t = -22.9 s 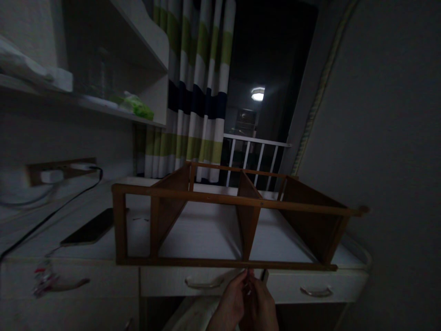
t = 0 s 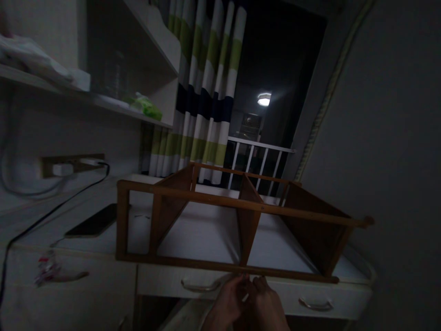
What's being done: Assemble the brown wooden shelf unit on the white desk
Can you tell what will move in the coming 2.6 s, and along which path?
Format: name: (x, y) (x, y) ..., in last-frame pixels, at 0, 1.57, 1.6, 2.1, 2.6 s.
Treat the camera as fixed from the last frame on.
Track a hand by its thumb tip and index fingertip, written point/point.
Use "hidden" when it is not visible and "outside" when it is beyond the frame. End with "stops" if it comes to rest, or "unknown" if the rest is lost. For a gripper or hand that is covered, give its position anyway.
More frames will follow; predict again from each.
small metal screwdriver tool: (247, 296) (262, 284) stops
right hand: (259, 296)/(245, 286) (250, 301)/(240, 286) (249, 300)/(240, 285) (251, 297)/(239, 286) (247, 287)/(239, 282)

